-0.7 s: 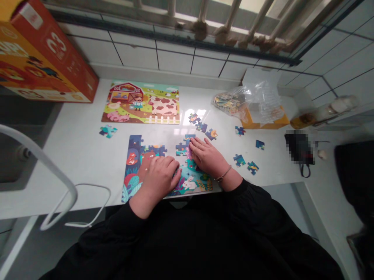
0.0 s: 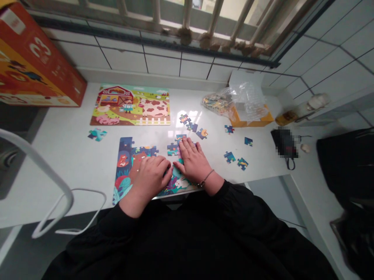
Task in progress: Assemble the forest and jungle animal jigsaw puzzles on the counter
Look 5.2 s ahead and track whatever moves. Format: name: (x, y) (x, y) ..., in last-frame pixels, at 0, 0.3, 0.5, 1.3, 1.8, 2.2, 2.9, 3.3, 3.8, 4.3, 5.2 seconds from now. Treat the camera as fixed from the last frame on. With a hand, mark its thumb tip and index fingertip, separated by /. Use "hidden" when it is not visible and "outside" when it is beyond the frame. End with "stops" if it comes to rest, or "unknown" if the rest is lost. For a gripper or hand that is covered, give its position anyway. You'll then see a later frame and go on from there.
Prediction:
teal puzzle piece with yellow streak: (243, 163) (243, 163) (243, 163) (239, 163) (241, 163) (190, 147) (171, 141) stops
turquoise leafy puzzle piece: (97, 135) (97, 135) (97, 135) (97, 135) (97, 135) (97, 135) (97, 135) (97, 135) (95, 133) (124, 136) (165, 146)
left hand: (172, 167)/(169, 169) (172, 167)/(168, 169) (171, 167)/(168, 169) (169, 168)/(166, 171) (169, 169)/(167, 172) (169, 169)/(166, 171) (168, 169)/(167, 171) (168, 170)/(166, 168) (105, 135)/(93, 136) (122, 132)/(112, 127) (155, 149)/(153, 145)
right hand: (174, 163)/(178, 142) (174, 161)/(179, 141) (173, 161)/(178, 141) (232, 163)/(234, 153) (242, 169)/(244, 157) (194, 154)/(190, 146) (176, 145)/(172, 145) (176, 148)/(171, 144) (177, 147)/(171, 145) (199, 129)/(194, 130) (169, 150)/(168, 145)

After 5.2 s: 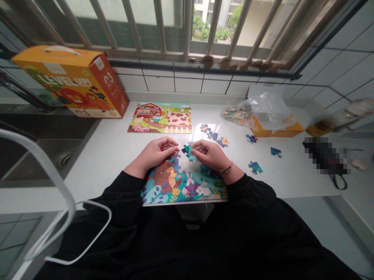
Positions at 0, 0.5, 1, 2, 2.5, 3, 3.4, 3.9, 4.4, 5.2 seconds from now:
turquoise leafy puzzle piece: (188, 149) (193, 148) (194, 160) stops
left hand: (179, 150)/(177, 147) (176, 150)/(174, 150) (176, 150)/(174, 151) (177, 150)/(175, 151) (177, 151)/(174, 151) (177, 151)/(174, 151) (177, 150)/(175, 151) (177, 150)/(175, 150) (176, 149)/(174, 148) (168, 141)/(167, 141)
right hand: (192, 152)/(191, 149) (197, 149)/(197, 145) (194, 161)/(200, 161) (197, 171)/(194, 160) (200, 170)/(198, 162) (197, 170)/(191, 164) (195, 170)/(191, 165) (196, 167)/(191, 164) (217, 164)/(215, 163) (204, 126)/(204, 125)

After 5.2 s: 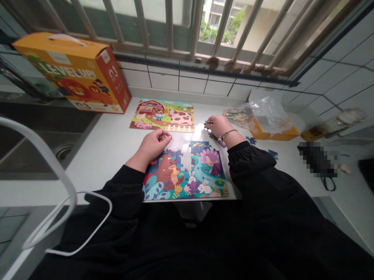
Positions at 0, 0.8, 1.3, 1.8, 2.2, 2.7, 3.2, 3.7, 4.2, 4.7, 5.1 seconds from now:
blue puzzle piece with orange and pink figure: (207, 124) (187, 151) stops
dark blue edge puzzle piece: (213, 135) (213, 135) (213, 135) (213, 135) (213, 135) (214, 135) (214, 134) (213, 138) (203, 141) (201, 142) (191, 143)
left hand: (171, 139)/(170, 138) (172, 141)/(171, 141) (174, 142)/(172, 143) (174, 143)/(173, 144) (184, 156)/(183, 158) (177, 143)/(173, 148) stops
right hand: (206, 126)/(207, 125) (188, 148)/(190, 149) (187, 151)/(190, 153) (211, 128)/(210, 136) (239, 121)/(229, 128) (215, 138)/(218, 133) (215, 139)/(218, 134) (213, 133)/(213, 129) (203, 147)/(202, 139) (203, 149)/(200, 140) (193, 149)/(189, 146)

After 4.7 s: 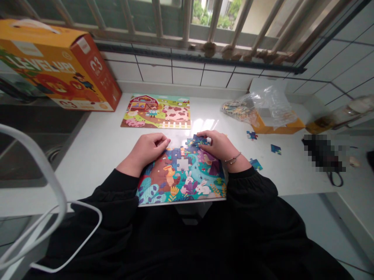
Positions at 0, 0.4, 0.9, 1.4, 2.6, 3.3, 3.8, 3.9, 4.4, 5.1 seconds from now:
dark blue edge puzzle piece: (198, 140) (187, 141) (183, 140) (182, 140) hidden (157, 140) (160, 142) stops
left hand: (170, 141)/(165, 148) (170, 142)/(165, 149) (171, 142)/(166, 149) (173, 144)/(172, 141) unknown
right hand: (201, 146)/(197, 137) (190, 147)/(186, 144) (185, 146)/(181, 145) (184, 146)/(181, 145) (219, 129)/(218, 130) (221, 127)/(220, 130) (222, 126)/(221, 129) (222, 126)/(221, 129) (216, 129)/(215, 133) (268, 147)/(275, 142)

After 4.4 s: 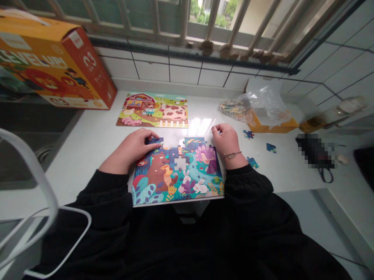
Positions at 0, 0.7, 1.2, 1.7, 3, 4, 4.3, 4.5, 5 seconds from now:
blue and teal corner puzzle piece: (271, 148) (270, 145) (249, 142) (199, 138) (201, 144) (209, 141) stops
right hand: (213, 128)/(213, 132) (264, 146)/(270, 141) (249, 135)/(250, 137) (202, 137)/(204, 136) (205, 146)/(195, 147) (208, 145)/(206, 144) stops

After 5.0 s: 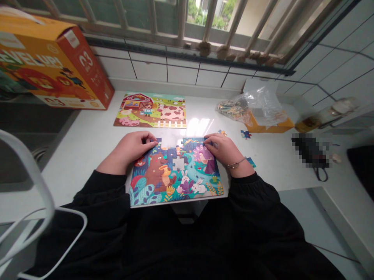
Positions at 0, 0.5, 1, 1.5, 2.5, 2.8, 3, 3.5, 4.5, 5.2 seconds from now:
blue puzzle piece with yellow moon: (222, 134) (222, 135) (220, 136) (204, 145) (200, 143) (190, 145) (173, 144) (164, 144) stops
right hand: (207, 145)/(204, 145) (222, 137)/(222, 132) (220, 133)/(220, 131) (202, 147)/(201, 141) (202, 144)/(201, 137) (193, 144)/(195, 140) (176, 143)/(177, 140) (169, 141)/(169, 139) (166, 144)/(169, 140) (241, 136)/(243, 135)

